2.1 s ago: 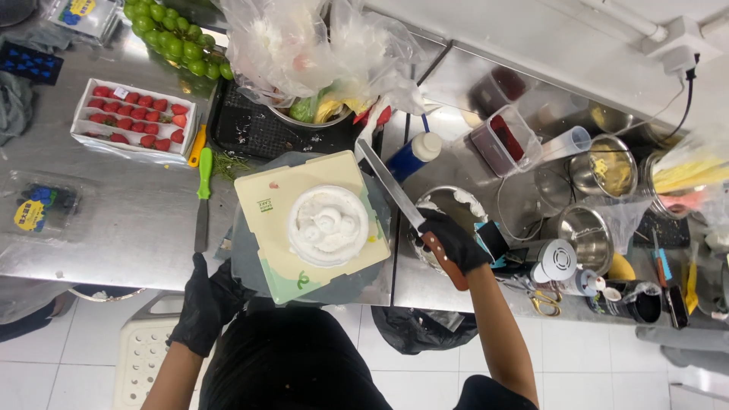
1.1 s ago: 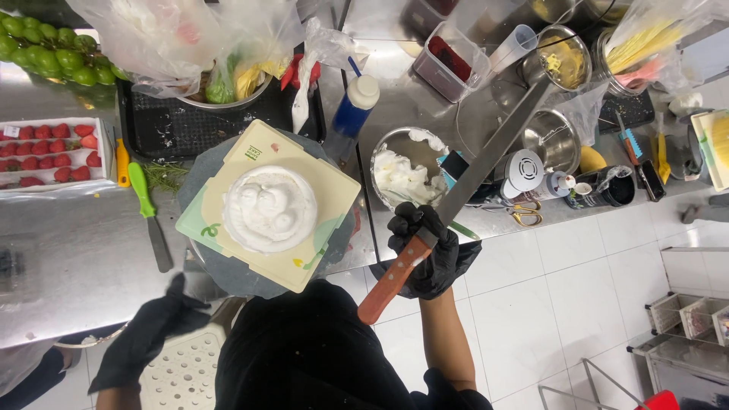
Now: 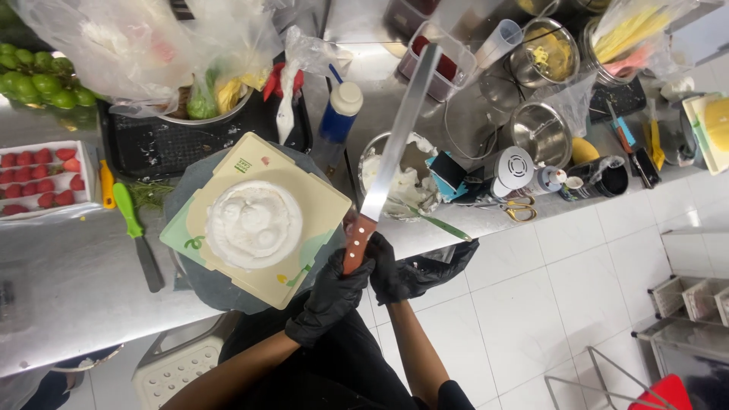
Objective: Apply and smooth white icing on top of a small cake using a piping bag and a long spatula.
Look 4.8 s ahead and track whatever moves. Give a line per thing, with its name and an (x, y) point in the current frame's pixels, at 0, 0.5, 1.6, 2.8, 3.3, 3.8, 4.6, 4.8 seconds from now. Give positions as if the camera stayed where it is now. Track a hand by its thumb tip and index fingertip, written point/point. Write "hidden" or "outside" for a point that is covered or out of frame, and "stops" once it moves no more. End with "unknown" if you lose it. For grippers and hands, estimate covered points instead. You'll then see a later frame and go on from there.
long spatula with wooden handle: (388, 165) (424, 180) (392, 260) (361, 215) (384, 210) (375, 240) (359, 240) (385, 239)
white iced cake on square board: (255, 222) (255, 222) (255, 222) (273, 222) (283, 223) (276, 227) stops
round gray cake turntable: (253, 230) (253, 230) (253, 230) (268, 233) (274, 233) (270, 238) stops
pink cloth: (352, 223) (394, 236) (362, 257) stops
left hand: (372, 268)/(371, 256) (380, 278)/(388, 275) (389, 311)/(389, 309) (201, 300)/(227, 284) (210, 294)/(252, 278) (184, 296)/(234, 278) (200, 290)/(241, 282) (164, 295)/(217, 273)
right hand: (368, 244)/(362, 237) (390, 267)/(396, 258) (409, 238)/(392, 209) (383, 228)/(372, 216) (404, 228)/(387, 211) (405, 248)/(385, 232) (382, 258)/(372, 243) (401, 255)/(387, 243)

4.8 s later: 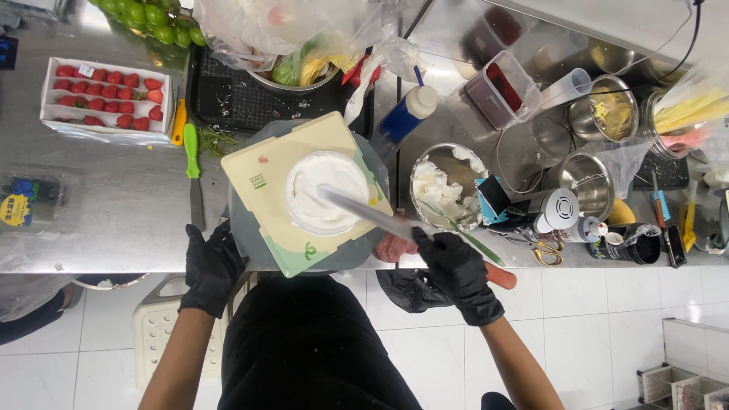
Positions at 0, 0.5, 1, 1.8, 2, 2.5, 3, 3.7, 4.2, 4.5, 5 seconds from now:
long spatula with wooden handle: (411, 233) (396, 230) (385, 219) (413, 203) (385, 208) (394, 204) (407, 210) (381, 226) (394, 208) (405, 229) (389, 215)
left hand: (192, 227)/(242, 222) (192, 215)/(241, 209) (198, 212)/(249, 207) (206, 225)/(249, 219) (224, 227)/(254, 228) (216, 216)/(254, 228) (207, 226)/(251, 233) (214, 230)/(242, 243) (207, 225)/(257, 216) (185, 215)/(243, 203) (201, 210)/(249, 207)
right hand: (422, 253)/(413, 237) (409, 250)/(403, 231) (405, 237)/(392, 220) (426, 220)/(413, 204) (406, 224)/(397, 210) (413, 220)/(402, 201) (424, 233)/(416, 217) (400, 249)/(395, 235) (411, 228)/(407, 220) (421, 248)/(410, 231) (410, 232)/(395, 212)

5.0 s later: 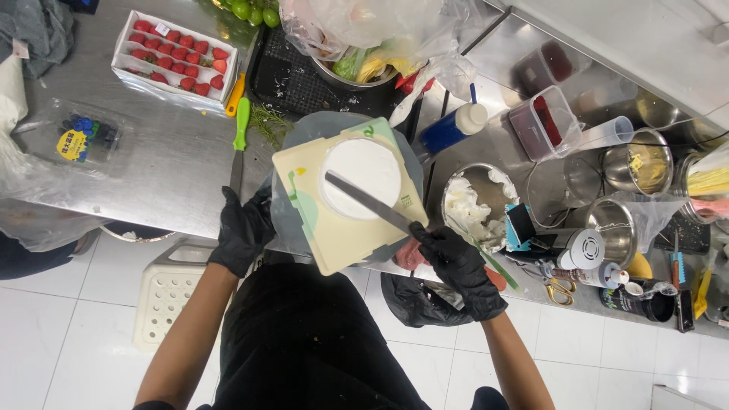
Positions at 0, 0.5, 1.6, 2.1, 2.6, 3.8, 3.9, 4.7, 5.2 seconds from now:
long spatula with wooden handle: (411, 228) (416, 214) (399, 164) (379, 156) (388, 163) (390, 177) (392, 180) (396, 189) (392, 192)
white iced cake on square board: (357, 186) (357, 185) (369, 183) (360, 180) (370, 175) (369, 176) (373, 177) (370, 178) (375, 182)
round gray cake turntable: (346, 190) (349, 190) (356, 188) (352, 180) (360, 180) stops
left hand: (229, 186)/(275, 192) (255, 194)/(291, 201) (253, 196)/(303, 205) (267, 196)/(299, 210) (303, 230)/(291, 218) (288, 202)/(311, 206) (271, 193)/(306, 198) (260, 189)/(300, 197) (266, 193)/(305, 202)
right hand: (428, 248)/(418, 226) (428, 235)/(424, 218) (384, 184)/(373, 169) (359, 186)/(362, 175) (380, 194)/(382, 185) (387, 209)/(389, 198) (390, 213)/(392, 201) (397, 223)/(394, 203) (393, 226)/(395, 203)

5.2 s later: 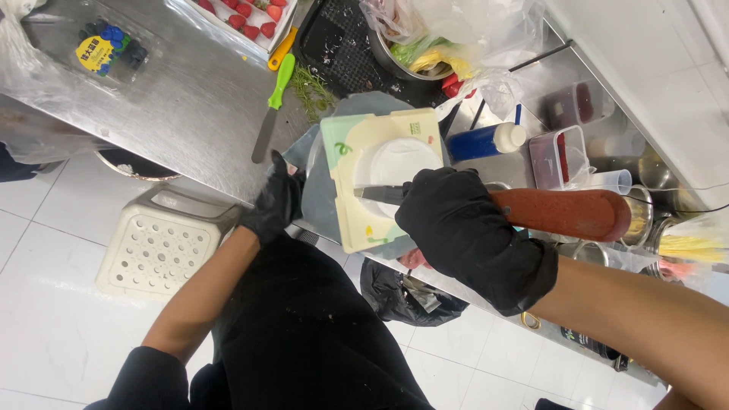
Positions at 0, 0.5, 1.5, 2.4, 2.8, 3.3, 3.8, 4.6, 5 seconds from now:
long spatula with wooden handle: (439, 200) (440, 200) (439, 204) (445, 200) (445, 201) (441, 201) (440, 207) (453, 242) (438, 255)
white iced cake on square board: (395, 179) (392, 176) (393, 170) (389, 165) (389, 163) (386, 164) (382, 171) (373, 173) (363, 176)
round gray cake turntable: (377, 177) (372, 175) (374, 174) (370, 168) (364, 166) (366, 166) (363, 172) (352, 175) (348, 179)
left hand: (283, 160)/(316, 179) (259, 141)/(299, 162) (265, 152)/(310, 156) (250, 144)/(308, 143) (252, 139)/(305, 147) (258, 150)/(297, 155) (283, 177)/(297, 172) (266, 157)/(296, 170) (284, 177)/(298, 176)
right hand: (430, 234)/(439, 212) (435, 230)/(439, 212) (429, 243)/(431, 220) (435, 235)/(440, 220) (442, 230)/(447, 215) (434, 233)/(442, 218) (433, 231)/(443, 217) (448, 264)/(456, 243) (427, 277)/(434, 261)

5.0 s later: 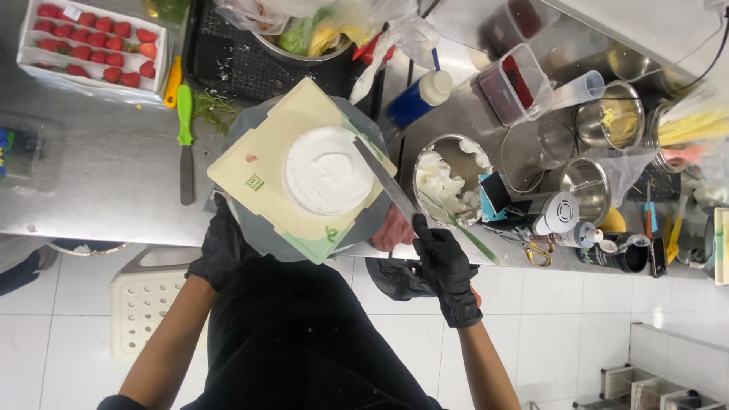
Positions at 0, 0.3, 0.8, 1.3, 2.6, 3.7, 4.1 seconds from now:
long spatula with wooden handle: (416, 220) (379, 232) (431, 237) (424, 241) (357, 264) (359, 262) (360, 272)
white iced cake on square board: (319, 171) (306, 175) (306, 169) (306, 169) (334, 186) stops
round gray cake turntable: (305, 179) (299, 179) (302, 172) (302, 172) (325, 186) (322, 179) (327, 180)
left hand: (234, 201)/(253, 194) (200, 190)/(237, 188) (205, 179)/(229, 170) (235, 184)/(259, 177) (239, 139)/(277, 180) (269, 227)/(278, 200) (278, 210)/(291, 203)
right hand: (412, 245)/(414, 227) (393, 251)/(389, 234) (426, 269)/(437, 246) (421, 269)/(425, 254) (346, 287)/(356, 277) (347, 286)/(359, 280) (349, 293)/(358, 292)

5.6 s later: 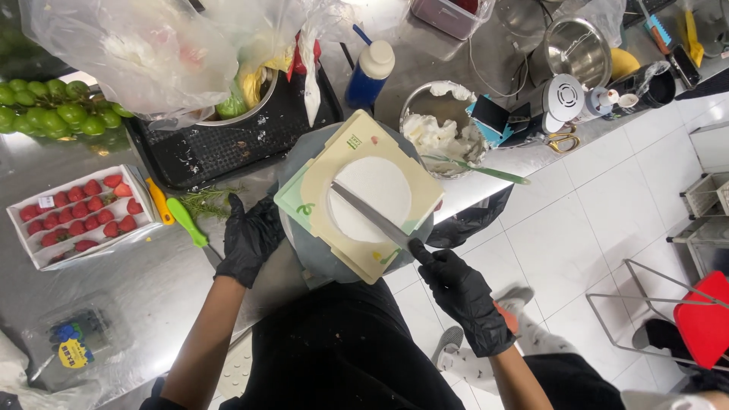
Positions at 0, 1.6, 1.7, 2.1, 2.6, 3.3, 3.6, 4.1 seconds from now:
long spatula with wooden handle: (417, 248) (434, 221) (429, 225) (437, 258) (451, 224) (455, 240) (442, 235) (398, 214)
white iced cake on square board: (366, 198) (366, 200) (365, 200) (361, 200) (351, 206) (375, 199) (387, 197) (386, 199)
round gray cake turntable: (354, 203) (354, 205) (354, 205) (350, 205) (343, 212) (359, 204) (367, 204) (373, 205)
left hand: (233, 194)/(283, 194) (296, 237)/(301, 219) (250, 203)/(284, 211) (242, 206)/(287, 208) (299, 255)/(297, 224) (276, 225)/(314, 226) (275, 219)/(298, 223) (281, 222)/(315, 213)
right hand: (426, 273)/(417, 246) (442, 246)/(437, 225) (437, 249)/(430, 226) (455, 272)/(458, 265) (450, 238)/(453, 219) (467, 263)/(459, 234) (414, 252)/(407, 226) (382, 231)/(385, 211)

